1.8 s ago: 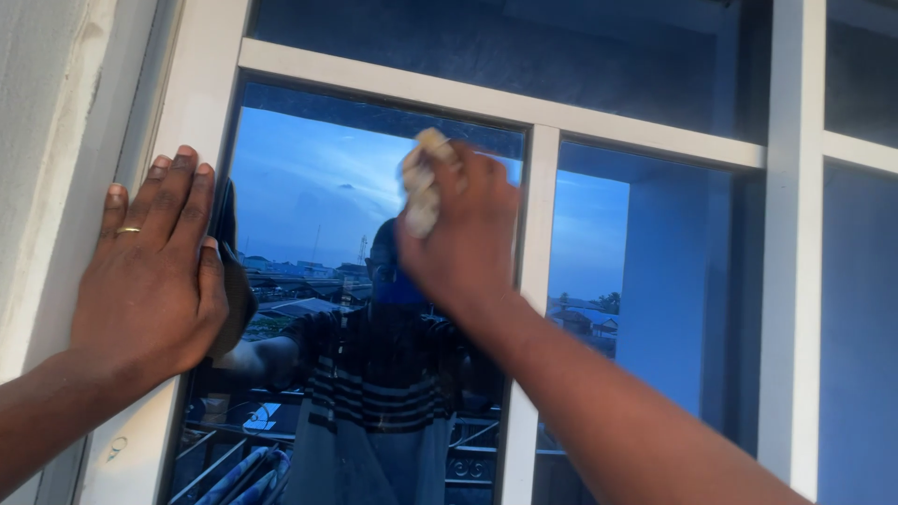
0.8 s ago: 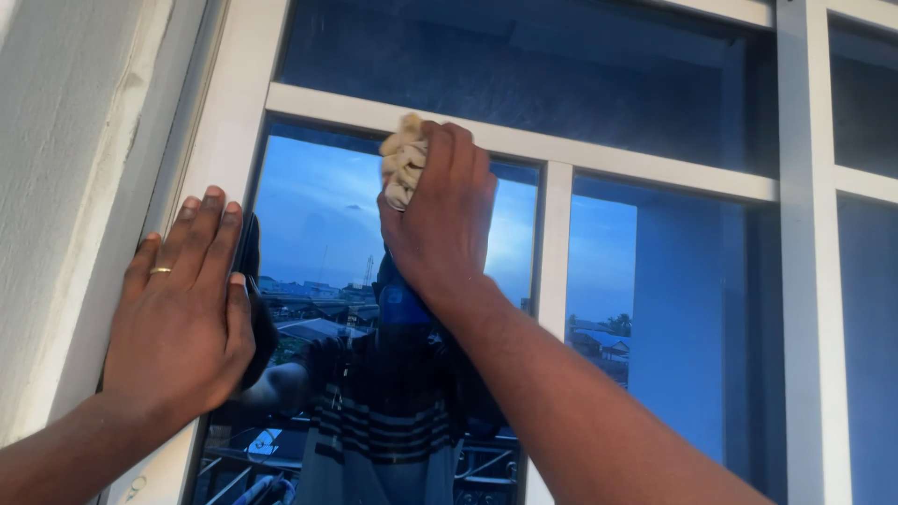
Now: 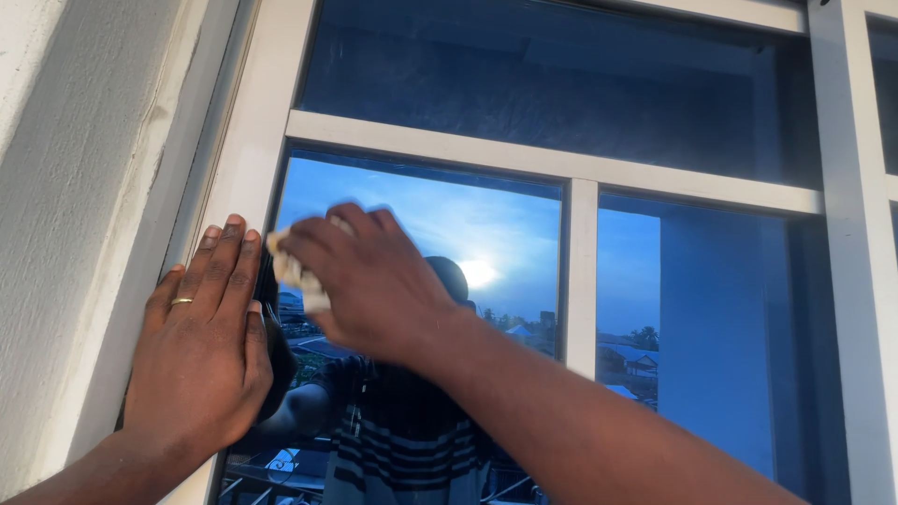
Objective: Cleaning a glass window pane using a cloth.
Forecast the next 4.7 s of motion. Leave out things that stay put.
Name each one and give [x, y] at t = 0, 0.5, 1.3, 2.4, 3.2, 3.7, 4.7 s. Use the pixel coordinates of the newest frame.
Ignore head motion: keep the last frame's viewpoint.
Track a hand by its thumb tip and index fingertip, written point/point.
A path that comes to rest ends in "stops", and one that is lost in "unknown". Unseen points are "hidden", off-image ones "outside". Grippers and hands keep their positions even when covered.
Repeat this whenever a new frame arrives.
crumpled cream cloth: [303, 267] [273, 226] [403, 171] [427, 174] [478, 188] [362, 233] [473, 206]
left hand: [255, 318]/[244, 235] [256, 317]/[242, 237] [249, 321]/[236, 236] [252, 284]/[235, 227] [260, 229]/[237, 151] [260, 233]/[238, 155] [269, 232]/[242, 150]
right hand: [317, 312]/[286, 246] [260, 256]/[268, 198] [383, 211]/[406, 152] [402, 179]/[444, 147] [445, 199]/[497, 167] [368, 253]/[383, 195] [450, 230]/[476, 185]

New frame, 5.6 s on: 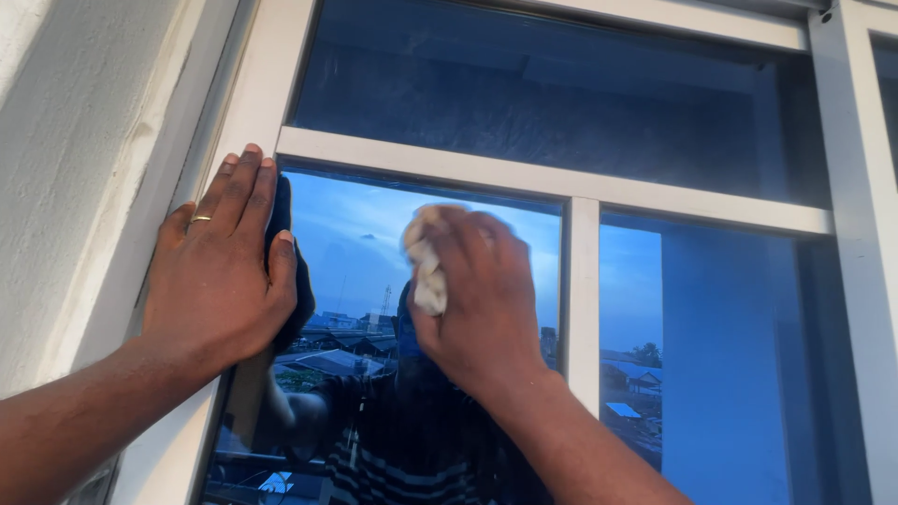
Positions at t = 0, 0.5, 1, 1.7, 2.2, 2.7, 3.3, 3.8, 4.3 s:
crumpled cream cloth: [431, 257] [511, 231] [519, 258] [542, 213] [555, 200] [570, 206] [562, 249] [542, 227] [556, 219]
right hand: [436, 271]/[459, 212] [484, 261]/[537, 220] [494, 283]/[536, 234] [521, 248]/[540, 203] [529, 225]/[559, 180] [560, 237]/[574, 210] [542, 278]/[565, 238] [510, 272]/[523, 216] [521, 248]/[556, 210]

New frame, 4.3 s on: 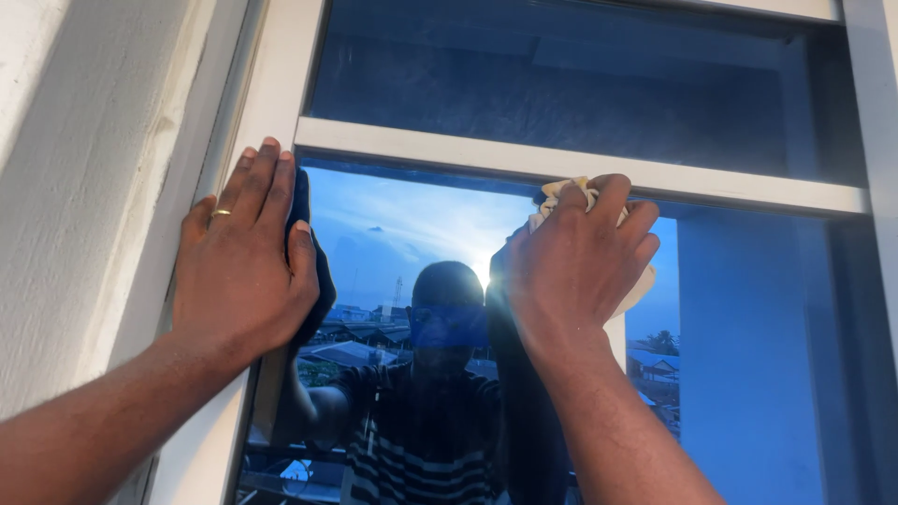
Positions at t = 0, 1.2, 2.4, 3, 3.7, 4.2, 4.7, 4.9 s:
crumpled cream cloth: [568, 205] [582, 227] [586, 204] [581, 240] [579, 219] [579, 229] [575, 287] [582, 207]
right hand: [533, 235]/[568, 195] [551, 251]/[593, 216] [557, 231]/[594, 201] [551, 265]/[593, 223] [554, 247]/[590, 209] [556, 255]/[596, 222] [552, 309]/[589, 274] [555, 233]/[586, 202]

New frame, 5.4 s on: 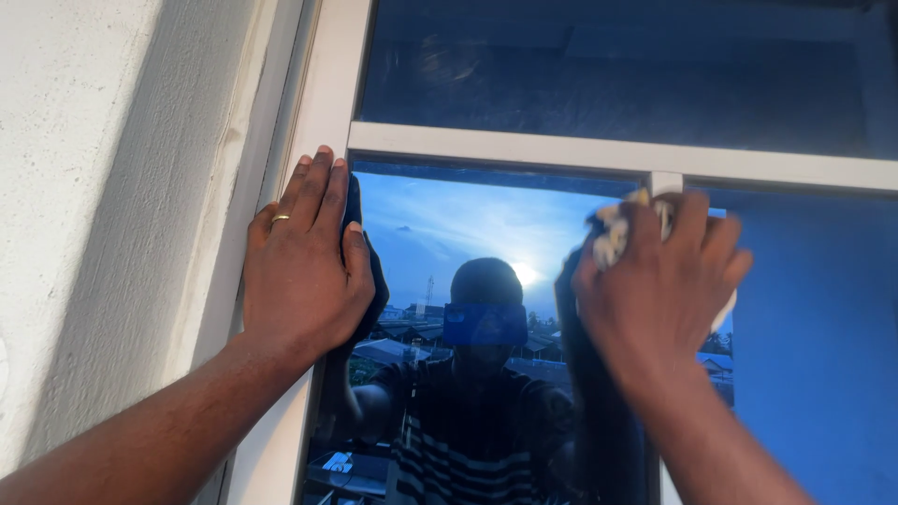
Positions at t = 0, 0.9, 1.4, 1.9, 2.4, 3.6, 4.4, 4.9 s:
crumpled cream cloth: [623, 229] [623, 294] [618, 284] [626, 259] [632, 307] [621, 249] [572, 291] [492, 342]
left hand: [352, 234]/[331, 163] [353, 232]/[329, 162] [352, 230]/[330, 162] [353, 232]/[332, 164] [354, 235]/[331, 168] [353, 238]/[335, 171] [349, 299]/[312, 223] [334, 343]/[310, 265]
right hand: [600, 265]/[635, 219] [594, 316]/[629, 270] [590, 304]/[627, 264] [600, 279]/[639, 236] [609, 321]/[643, 287] [594, 280]/[638, 232] [553, 337]/[608, 266] [490, 384]/[518, 296]

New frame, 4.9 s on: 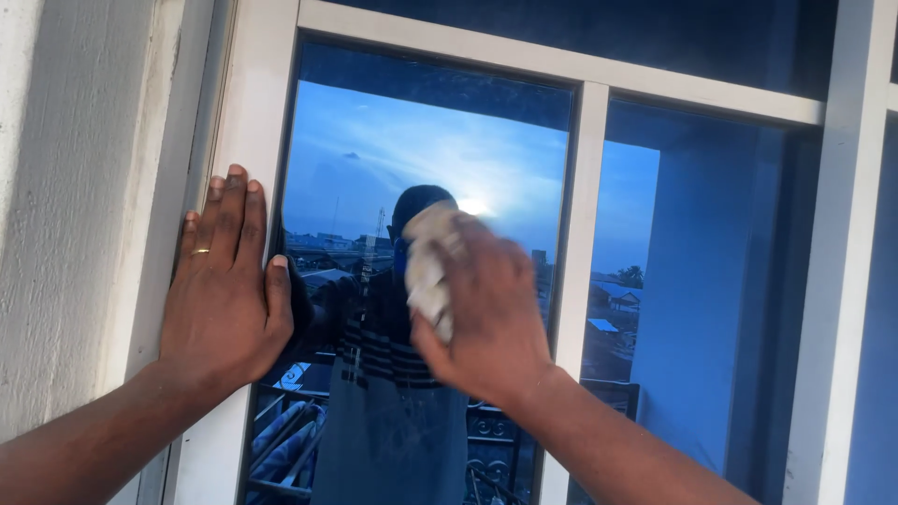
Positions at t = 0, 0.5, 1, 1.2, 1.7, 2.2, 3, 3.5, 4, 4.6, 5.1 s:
crumpled cream cloth: [432, 267] [380, 294] [360, 287] [435, 179] [415, 195] [397, 230] [324, 300] [336, 294] [331, 305] [323, 315] [364, 281]
left hand: [277, 263]/[247, 183] [274, 267]/[247, 190] [273, 270]/[248, 193] [271, 271]/[248, 193] [268, 273]/[244, 194] [265, 269]/[240, 191] [258, 274]/[236, 196] stops
right hand: [429, 304]/[458, 225] [389, 332]/[391, 251] [368, 319]/[353, 252] [427, 204]/[445, 154] [415, 240]/[406, 184] [396, 286]/[380, 225] [345, 331]/[320, 264] [340, 350]/[320, 276] [345, 344]/[360, 253] [339, 374]/[312, 294] [349, 326]/[372, 246]

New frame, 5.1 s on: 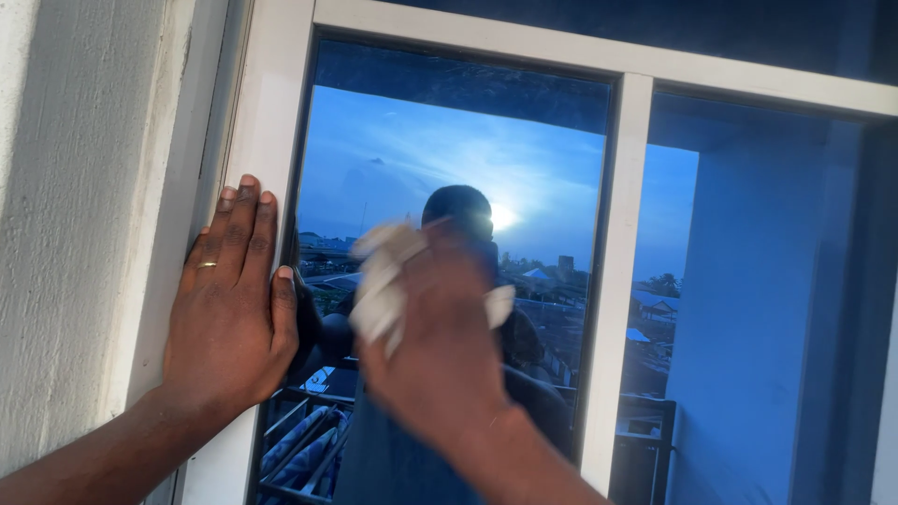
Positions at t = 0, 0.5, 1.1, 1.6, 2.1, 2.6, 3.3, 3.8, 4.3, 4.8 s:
crumpled cream cloth: [389, 283] [487, 200] [472, 210] [495, 203] [522, 165] [477, 185] [486, 148] [349, 91] [337, 137] [332, 181]
left hand: [281, 276]/[261, 197] [284, 275]/[264, 197] [284, 277]/[266, 202] [288, 274]/[268, 199] [286, 270]/[268, 193] [288, 277]/[269, 200] [289, 274]/[273, 197] [284, 276]/[267, 202] [294, 270]/[276, 196] [297, 274]/[279, 200]
right hand: [373, 330]/[398, 248] [460, 228]/[507, 166] [450, 231]/[505, 170] [465, 221]/[522, 167] [485, 191]/[531, 141] [463, 207]/[490, 148] [460, 187]/[493, 134] [349, 139]/[352, 78] [343, 205]/[339, 148] [338, 246]/[335, 184]

